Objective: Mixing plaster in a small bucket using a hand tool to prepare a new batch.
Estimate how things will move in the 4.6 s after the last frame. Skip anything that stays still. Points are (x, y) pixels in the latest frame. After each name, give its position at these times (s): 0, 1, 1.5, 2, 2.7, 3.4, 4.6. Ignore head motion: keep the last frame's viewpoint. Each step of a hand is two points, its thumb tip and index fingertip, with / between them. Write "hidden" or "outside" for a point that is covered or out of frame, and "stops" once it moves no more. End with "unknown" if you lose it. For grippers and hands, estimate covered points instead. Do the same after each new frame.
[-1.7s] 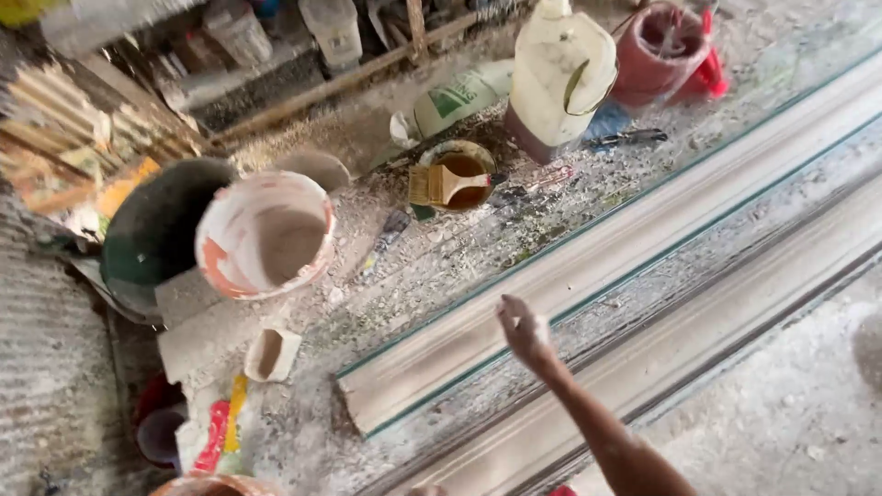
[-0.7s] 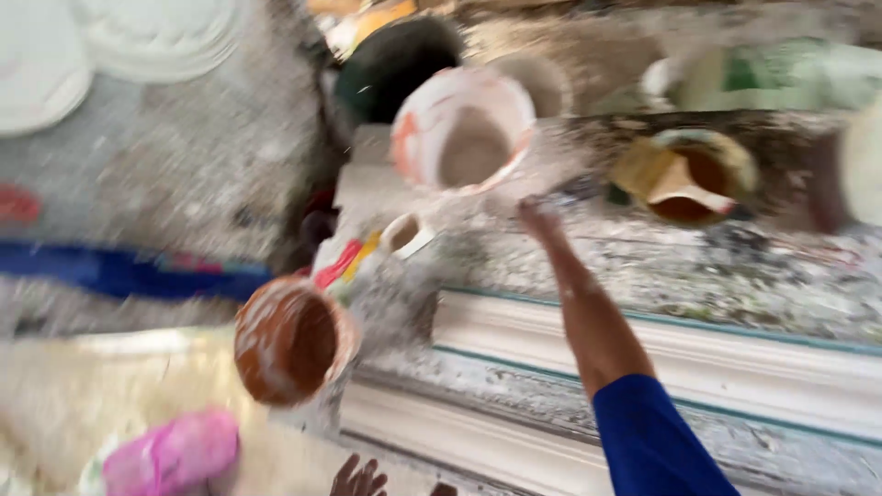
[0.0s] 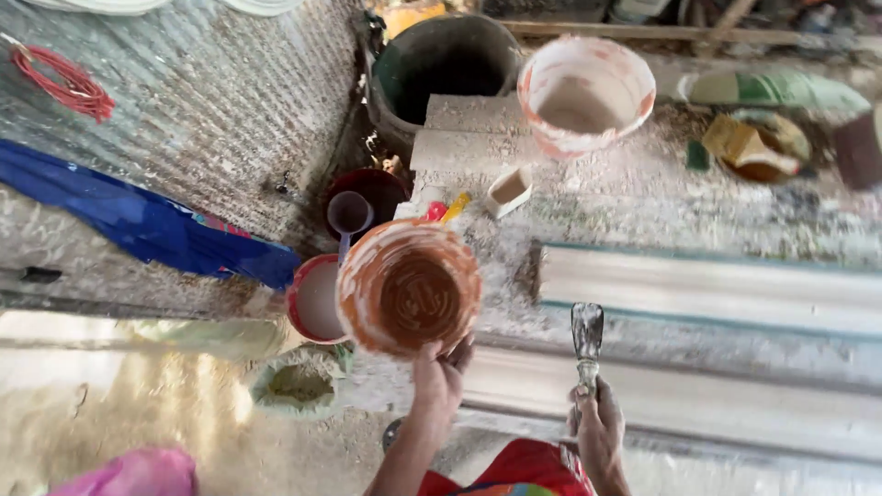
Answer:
orange plastic bucket: (409, 289) (328, 392) (291, 396) (297, 378) (338, 364) (315, 372) (305, 363)
metal putty knife: (587, 361) (354, 424) (372, 416) (393, 410) (342, 402) (392, 390) (365, 416)
left hand: (444, 344)/(448, 328) (320, 435)/(298, 398) (283, 423)/(273, 374) (295, 419)/(295, 363) (309, 397)/(306, 357) (295, 398)/(294, 357) (293, 378)/(307, 383)
right hand: (585, 388)/(577, 392) (366, 452)/(365, 440) (369, 445)/(375, 426) (383, 428)/(400, 417) (351, 421)/(355, 414) (375, 424)/(384, 410) (334, 452)/(344, 443)

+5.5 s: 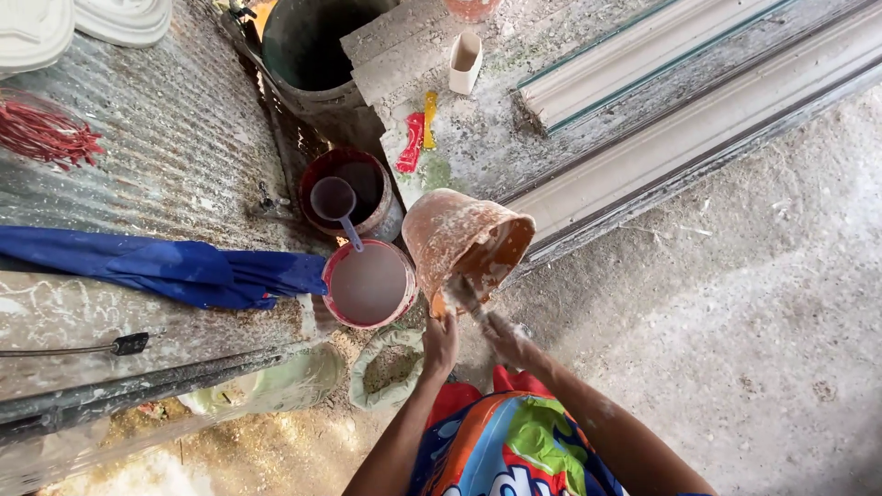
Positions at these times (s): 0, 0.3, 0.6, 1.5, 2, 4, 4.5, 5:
orange plastic bucket: (464, 248) (455, 252) (442, 258) (439, 271) (447, 261) (458, 265) (466, 269) (450, 264)
metal putty knife: (473, 303) (496, 289) (488, 281) (478, 301) (478, 293) (473, 320) (491, 322) (500, 327)
left hand: (454, 318)/(438, 305) (452, 321)/(458, 333) (439, 317)/(442, 326) (439, 323)/(404, 307) (455, 312)/(406, 286) (441, 311)/(418, 300) (452, 314)/(439, 309) (422, 310)/(426, 315)
right hand: (486, 326)/(491, 329) (496, 315)/(499, 313) (492, 312)/(487, 301) (499, 328)/(494, 317) (488, 340)/(478, 323) (505, 355)/(495, 340) (500, 341)/(505, 336) (500, 349)/(502, 334)

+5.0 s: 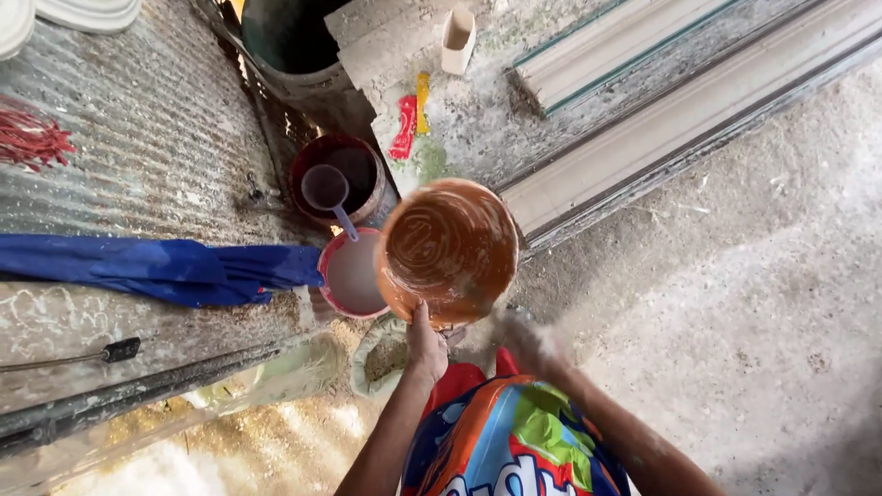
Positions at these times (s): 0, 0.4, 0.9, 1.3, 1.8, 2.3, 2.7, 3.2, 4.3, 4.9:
orange plastic bucket: (446, 252) (406, 262) (398, 264) (387, 267) (404, 263) (409, 252) (398, 256) (388, 260) (438, 257) (452, 245)
metal putty knife: (499, 314) (482, 280) (493, 279) (494, 257) (485, 245) (457, 312) (479, 269) (475, 257) (478, 294) (488, 276)
left hand: (419, 300)/(423, 304) (422, 306)/(427, 306) (422, 315)/(429, 309) (418, 309)/(426, 302) (413, 318)/(417, 316) (426, 310)/(429, 306) (432, 299)/(433, 293) (424, 300)/(433, 292) (423, 315)/(387, 281) (439, 301)/(405, 272)
right hand: (499, 336)/(501, 321) (494, 327)/(497, 322) (486, 304)/(499, 307) (488, 288)/(498, 290) (505, 266)/(510, 265) (484, 343)/(488, 325) (479, 310)/(490, 311) (475, 291)/(488, 295) (497, 326)/(504, 322) (489, 311)/(491, 300)

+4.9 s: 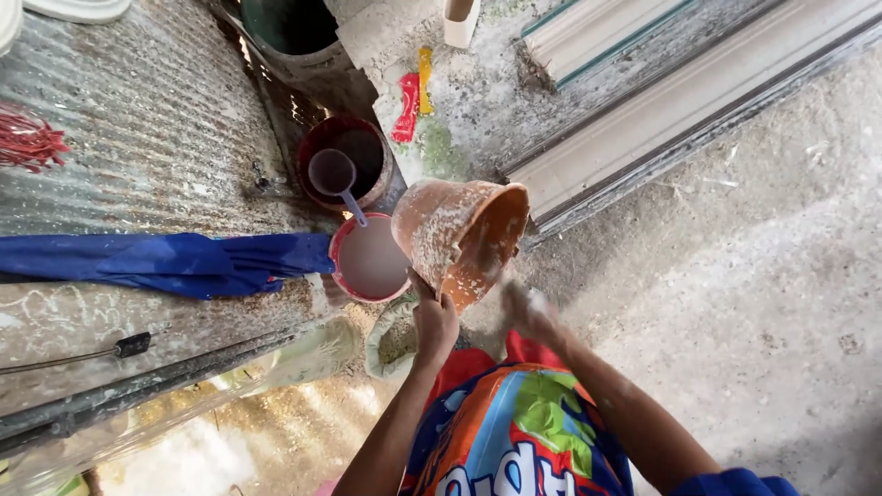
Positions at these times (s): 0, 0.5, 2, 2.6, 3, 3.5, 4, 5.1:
orange plastic bucket: (459, 240) (463, 239) (455, 239) (438, 247) (453, 258) (457, 252) (464, 254) (458, 243)
metal putty knife: (498, 269) (484, 294) (502, 286) (511, 251) (517, 258) (465, 296) (482, 236) (450, 283)
left hand: (445, 298)/(410, 268) (454, 296)/(411, 263) (436, 294)/(437, 296) (436, 303)/(437, 301) (441, 320)/(402, 292) (451, 313)/(406, 285) (449, 306)/(407, 262) (447, 287)/(410, 241)
right hand: (499, 304)/(501, 293) (508, 302)/(509, 308) (517, 325)/(505, 307) (520, 295)/(526, 283) (522, 276)/(524, 260) (482, 310)/(477, 301) (498, 252)/(489, 232) (456, 290)/(457, 297)

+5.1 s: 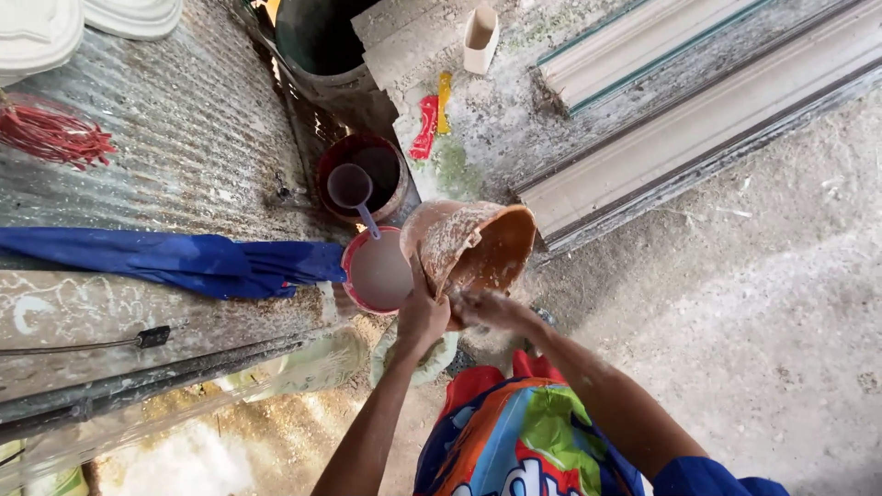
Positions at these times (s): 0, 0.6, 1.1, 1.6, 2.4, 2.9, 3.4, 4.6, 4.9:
metal putty knife: (458, 295) (476, 265) (463, 286) (510, 242) (470, 297) (497, 262) (492, 305) (499, 295) (515, 266)
left hand: (453, 296)/(420, 250) (445, 280)/(436, 228) (453, 277)/(448, 225) (451, 279)/(443, 232) (451, 281)/(444, 228) (449, 281)/(444, 230) (448, 284)/(442, 234) (439, 297)/(410, 289) (459, 293)/(422, 267)
right hand: (463, 301)/(464, 309) (476, 286)/(475, 276) (467, 293)/(467, 288) (521, 266)/(513, 246) (484, 303)/(478, 288) (496, 293)/(498, 278) (496, 329)/(496, 320) (499, 328)/(504, 309) (508, 290)/(508, 277)

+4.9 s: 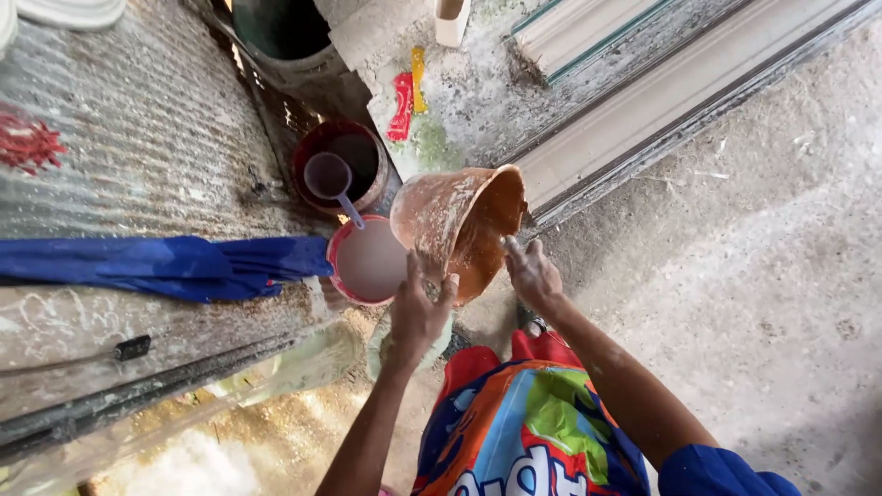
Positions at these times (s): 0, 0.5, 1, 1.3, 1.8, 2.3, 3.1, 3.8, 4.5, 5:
orange plastic bucket: (458, 230) (464, 234) (470, 230) (470, 233) (469, 234) (468, 234) (465, 243) (454, 246) (482, 256) (481, 252)
metal putty knife: (502, 241) (478, 256) (503, 253) (480, 286) (491, 280) (486, 253) (461, 257) (432, 262) (460, 237) (461, 224)
left hand: (449, 272)/(408, 250) (444, 274)/(420, 241) (448, 273)/(424, 241) (448, 272)/(424, 239) (450, 279)/(420, 241) (442, 282)/(422, 240) (440, 292)/(419, 246) (426, 291)/(419, 287) (425, 272)/(425, 225) (431, 256)/(437, 211)
right hand: (497, 266)/(496, 253) (499, 272)/(488, 254) (507, 290)/(509, 282) (498, 307)/(495, 297) (501, 298)/(498, 282) (494, 275)/(495, 264) (457, 274)/(462, 262) (447, 267)/(451, 277) (465, 267)/(464, 257) (454, 250)/(451, 230)

